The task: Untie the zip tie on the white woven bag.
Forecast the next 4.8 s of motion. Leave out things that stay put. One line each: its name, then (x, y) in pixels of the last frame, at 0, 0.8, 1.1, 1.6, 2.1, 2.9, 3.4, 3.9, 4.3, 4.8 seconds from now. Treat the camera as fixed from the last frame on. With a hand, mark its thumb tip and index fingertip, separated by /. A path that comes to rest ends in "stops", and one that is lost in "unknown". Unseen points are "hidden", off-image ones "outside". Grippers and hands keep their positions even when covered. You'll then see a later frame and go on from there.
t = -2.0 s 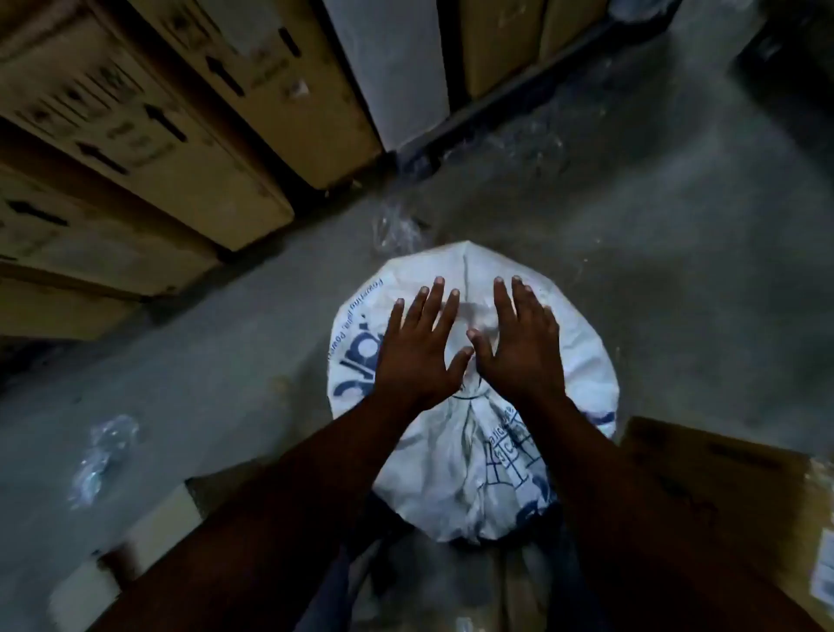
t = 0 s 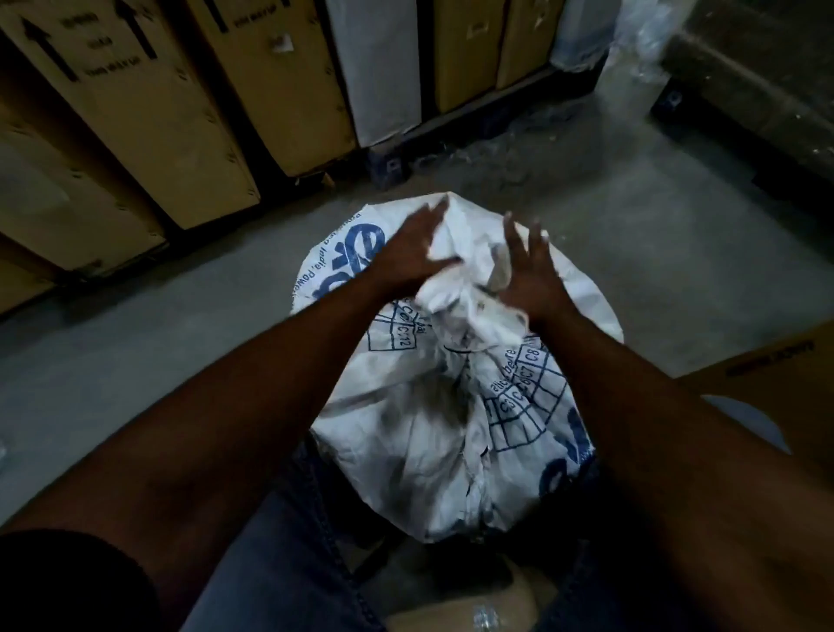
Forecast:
black zip tie: (457, 349) (458, 361) (458, 366) (452, 370) (459, 371) (451, 381) (450, 385) (452, 384) (446, 378) (472, 364)
left hand: (478, 247)/(444, 205) (459, 308)/(438, 300) (462, 391)/(442, 405) (444, 383)/(434, 394) (456, 371)/(450, 372) (443, 387)/(442, 387) (445, 388)/(447, 376) (435, 387)/(437, 382) (434, 384)/(437, 377) (430, 379)/(436, 373)
right hand: (467, 274)/(507, 215) (479, 445)/(457, 387) (540, 366)/(538, 371) (461, 386)/(457, 381) (471, 379)/(471, 381) (463, 403)/(458, 391) (463, 402)/(455, 386) (471, 398)/(467, 386) (467, 400)/(448, 384) (480, 379)/(478, 377)

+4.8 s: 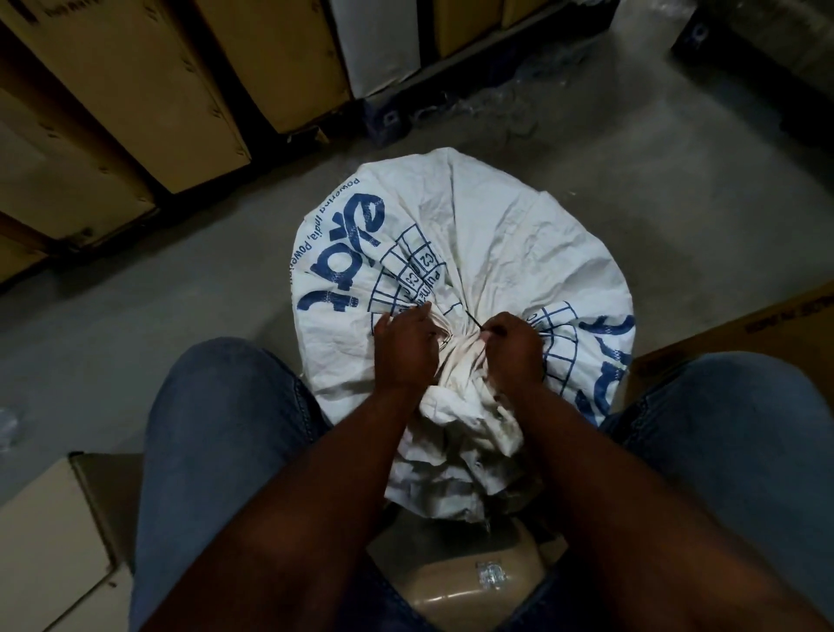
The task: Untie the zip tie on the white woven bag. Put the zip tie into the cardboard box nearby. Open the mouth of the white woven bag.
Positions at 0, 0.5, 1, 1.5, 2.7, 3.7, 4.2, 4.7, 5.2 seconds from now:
white woven bag with blue print: (460, 328) (456, 355) (456, 355) (456, 355) (456, 355) (455, 342) (455, 344) (463, 336) (465, 329)
black zip tie: (477, 324) (560, 274) outside outside hidden hidden hidden hidden hidden
left hand: (434, 341)/(439, 335) (496, 305)/(471, 256) (797, 244)/(741, 118) outside outside (476, 376)/(443, 291) (427, 292)/(429, 284) (445, 220)/(421, 185) (472, 328)/(482, 321)
right hand: (485, 340)/(483, 338) (565, 281)/(559, 282) outside outside outside (488, 299)/(503, 321) (451, 321)/(498, 227) (570, 235)/(566, 238) (566, 202)/(577, 106)

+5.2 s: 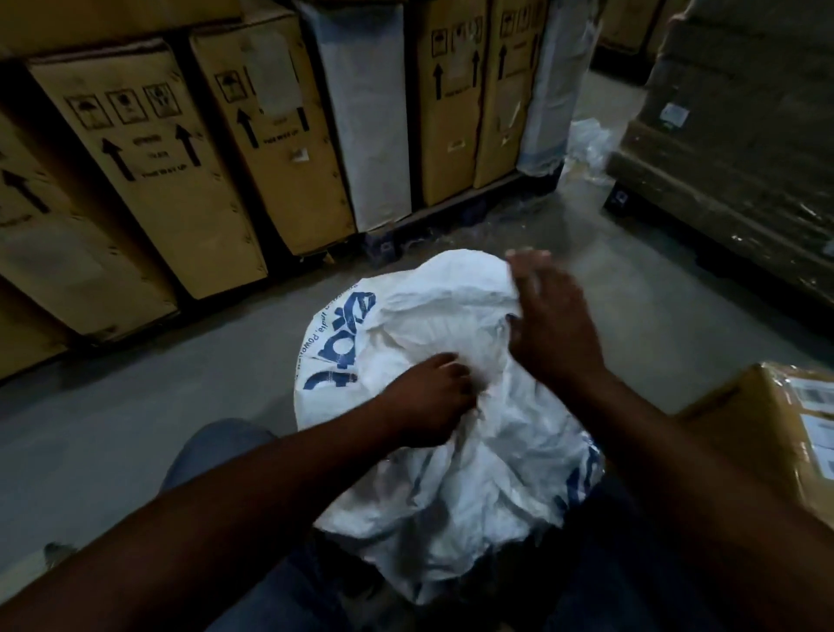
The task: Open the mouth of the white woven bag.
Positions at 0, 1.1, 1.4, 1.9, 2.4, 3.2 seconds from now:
white woven bag with blue print: (446, 410) (457, 412) (449, 413) (450, 401) (454, 392) (454, 376)
left hand: (452, 414)/(460, 409) (447, 444)/(467, 400) (370, 436)/(367, 396) (429, 380)/(444, 337) (418, 357)/(427, 307) (399, 361)/(408, 319)
right hand: (515, 318)/(515, 259) (497, 418)/(482, 387) (524, 413)/(541, 383) (445, 433)/(440, 396) (459, 388)/(454, 339) (479, 369)/(510, 309)

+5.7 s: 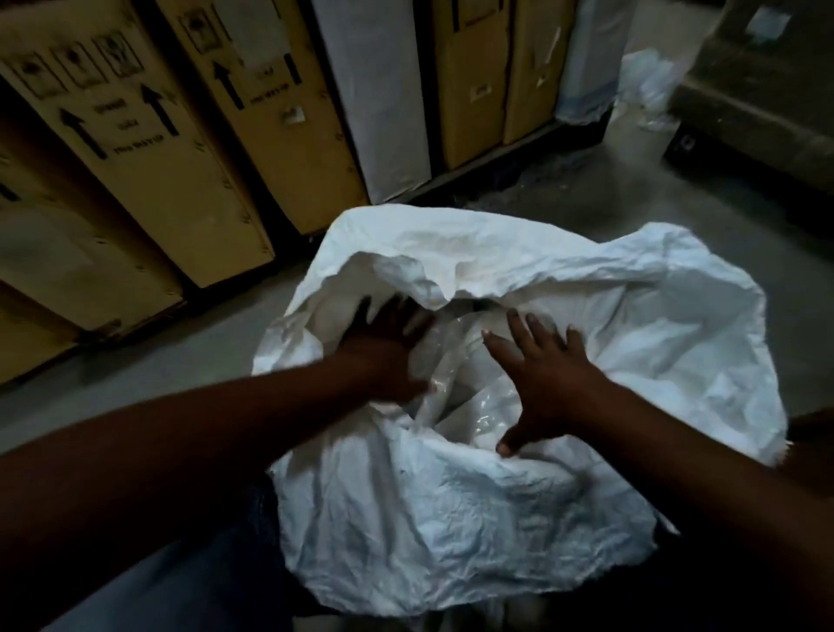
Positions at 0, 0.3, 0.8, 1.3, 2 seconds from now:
white woven bag with blue print: (508, 404) (502, 427) (500, 399) (516, 423) (510, 446)
left hand: (430, 385)/(428, 309) (417, 394)/(443, 307) (377, 256)/(378, 204) (372, 484)/(370, 461) (455, 389)/(411, 279)
right hand: (499, 452)/(490, 325) (497, 482)/(496, 362) (528, 525)/(492, 414) (520, 506)/(564, 491) (506, 364)/(551, 258)

